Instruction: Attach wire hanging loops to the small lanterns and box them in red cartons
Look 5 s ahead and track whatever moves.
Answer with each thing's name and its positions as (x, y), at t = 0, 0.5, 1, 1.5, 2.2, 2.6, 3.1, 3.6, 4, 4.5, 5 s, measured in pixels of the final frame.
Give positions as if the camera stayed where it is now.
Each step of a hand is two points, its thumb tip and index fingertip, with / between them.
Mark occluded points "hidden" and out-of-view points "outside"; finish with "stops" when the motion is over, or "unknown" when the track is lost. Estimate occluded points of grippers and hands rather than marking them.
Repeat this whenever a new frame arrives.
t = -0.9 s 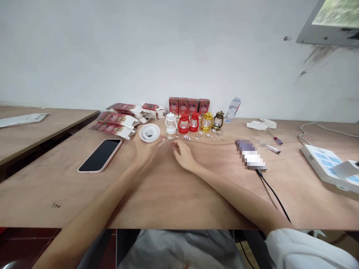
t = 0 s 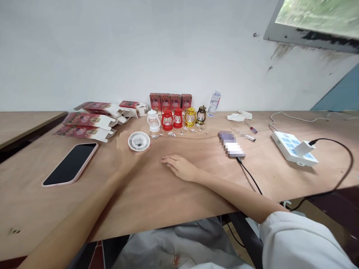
white mini lantern: (139, 141) (151, 148) (157, 152) (158, 153) (167, 158) (168, 157) (156, 151) (161, 152) (161, 157) (165, 160) (167, 163)
small white battery cover: hidden (174, 155) hidden hidden hidden hidden hidden (182, 151) (182, 151) hidden hidden
silver button battery: hidden hidden hidden hidden hidden hidden hidden hidden (173, 163) (168, 157) (168, 160)
left hand: (148, 140)/(135, 136) (158, 149)/(152, 143) (161, 153)/(157, 147) (165, 156)/(159, 148) (172, 158)/(168, 151) (171, 159)/(169, 145) (160, 156)/(156, 147) (161, 158)/(162, 145) (164, 161)/(165, 149) (170, 164)/(171, 153) (172, 166)/(175, 155)
right hand: (168, 165)/(159, 165) (174, 157)/(170, 154) (175, 163)/(173, 163) (175, 154)/(175, 156) (170, 158)/(171, 159) (172, 156)/(172, 161) (175, 163)/(173, 164) (177, 165)/(174, 165) (178, 164)/(173, 165) (174, 159)/(170, 160) (172, 162)/(167, 165)

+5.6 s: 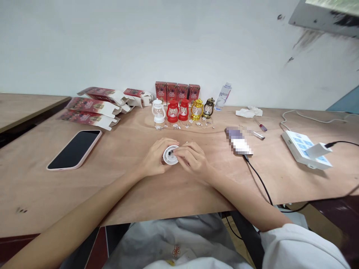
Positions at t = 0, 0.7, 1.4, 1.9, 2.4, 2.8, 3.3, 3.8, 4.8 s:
white mini lantern: (171, 155) (171, 154) (166, 145) (168, 146) (171, 151) (172, 154) (171, 153) (166, 143) (167, 145)
left hand: (176, 159)/(179, 148) (176, 158)/(179, 147) (169, 152)/(172, 139) (169, 152)/(172, 140) (175, 156)/(177, 144) (177, 158)/(179, 146) (176, 157)/(179, 146) (169, 150)/(171, 137) (169, 151)/(171, 138)
right hand: (178, 154)/(173, 158) (179, 152)/(176, 155) (178, 152)/(177, 151) (176, 154)/(178, 155) (181, 149)/(178, 149) (176, 151)/(174, 152) (176, 152)/(174, 152) (179, 148)/(175, 135) (181, 143)/(181, 138)

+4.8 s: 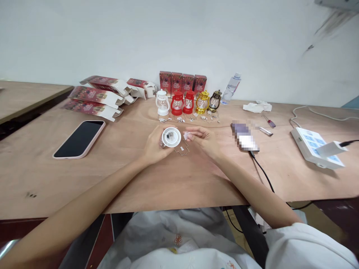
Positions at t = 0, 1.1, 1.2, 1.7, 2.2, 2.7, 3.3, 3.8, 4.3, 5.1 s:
white mini lantern: (171, 137) (173, 140) (173, 140) (173, 140) (172, 138) (169, 135) (173, 139) (176, 144) stops
small white battery cover: (186, 135) (183, 139) (184, 138) (186, 138) (189, 184) (191, 189) (182, 144) (178, 142) stops
left hand: (173, 143)/(176, 131) (176, 146)/(178, 134) (176, 146)/(179, 134) (176, 145)/(178, 133) (176, 143)/(177, 132) (172, 140)/(172, 128) (179, 144)/(177, 133) (182, 150)/(182, 137) stops
right hand: (186, 136)/(186, 130) (183, 139)/(184, 138) (185, 137)/(185, 136) (189, 136)/(183, 133) (185, 142)/(179, 139) (196, 201)/(186, 188) (180, 146)/(178, 142) (181, 149)/(177, 149) (181, 151)/(176, 151) (179, 148)/(178, 143)

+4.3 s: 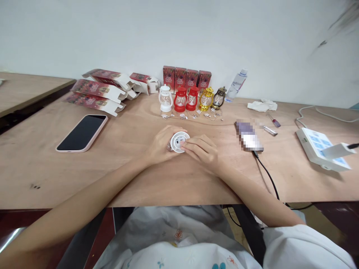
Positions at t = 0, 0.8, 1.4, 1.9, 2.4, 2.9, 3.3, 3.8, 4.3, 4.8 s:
white mini lantern: (179, 142) (180, 141) (181, 142) (167, 124) (167, 122) (175, 131) (180, 139) (180, 140) (178, 134) (178, 135)
small white plastic tab: (185, 145) (185, 145) (185, 145) (185, 145) (187, 139) (189, 133) (186, 137) hidden hidden hidden
left hand: (187, 149)/(188, 135) (185, 147)/(186, 133) (184, 145)/(190, 133) (171, 133)/(165, 117) (170, 131)/(166, 121) (173, 137)/(175, 128) (181, 144)/(184, 131) (180, 143)/(183, 133) (179, 140)/(181, 126) (178, 139)/(180, 126)
right hand: (185, 148)/(179, 148) (183, 145)/(181, 140) (182, 145)/(186, 128) (187, 140)/(185, 137) (189, 143)/(186, 145) (193, 135)/(189, 133) (189, 140)/(186, 139) (189, 142)/(182, 143) (186, 143)/(191, 124) (187, 143)/(196, 119)

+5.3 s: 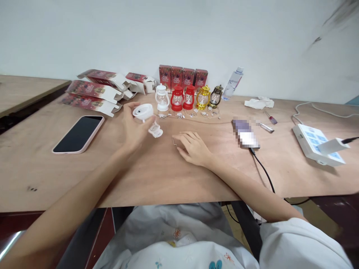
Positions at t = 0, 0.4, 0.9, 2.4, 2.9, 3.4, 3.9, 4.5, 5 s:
white mini lantern: (148, 120) (158, 122) (161, 129) (168, 130) (169, 132) (169, 130) (167, 128) (172, 127) (193, 125)
wire hanging loop: (176, 143) (174, 140) (180, 137) (187, 136) (188, 136) (189, 135) (185, 131) hidden hidden
left hand: (156, 116)/(143, 105) (152, 114)/(153, 116) (159, 119)/(159, 121) (163, 121)/(168, 122) (164, 123)/(166, 125) (164, 120)/(162, 122) (169, 124)/(160, 122) (159, 124)/(167, 122) (159, 125)/(156, 120)
right hand: (178, 147)/(172, 135) (181, 144)/(177, 145) (185, 135)/(184, 139) (189, 127)/(189, 133) (189, 129)/(189, 135) (190, 129)/(190, 133) (186, 132)/(183, 132) (179, 138)/(194, 116) (186, 128)/(196, 117)

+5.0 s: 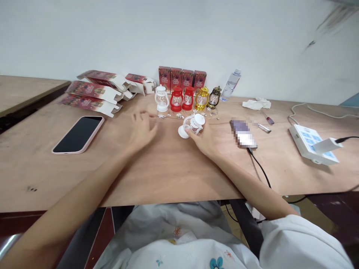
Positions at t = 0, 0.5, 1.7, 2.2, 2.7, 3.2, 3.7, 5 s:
white mini lantern: (192, 126) (199, 124) (201, 122) stops
red carton: (90, 105) (81, 104) (97, 125) (129, 106) (174, 127) (174, 129) stops
left hand: (158, 126)/(156, 121) (124, 117)/(123, 112) (111, 121)/(91, 107) (132, 104)/(110, 78) unknown
right hand: (186, 129)/(195, 117) (195, 126)/(206, 112) (179, 147)/(175, 135) (176, 150)/(175, 132) (187, 135)/(180, 126) (184, 139)/(178, 127) (182, 141)/(177, 126) (184, 137)/(178, 126)

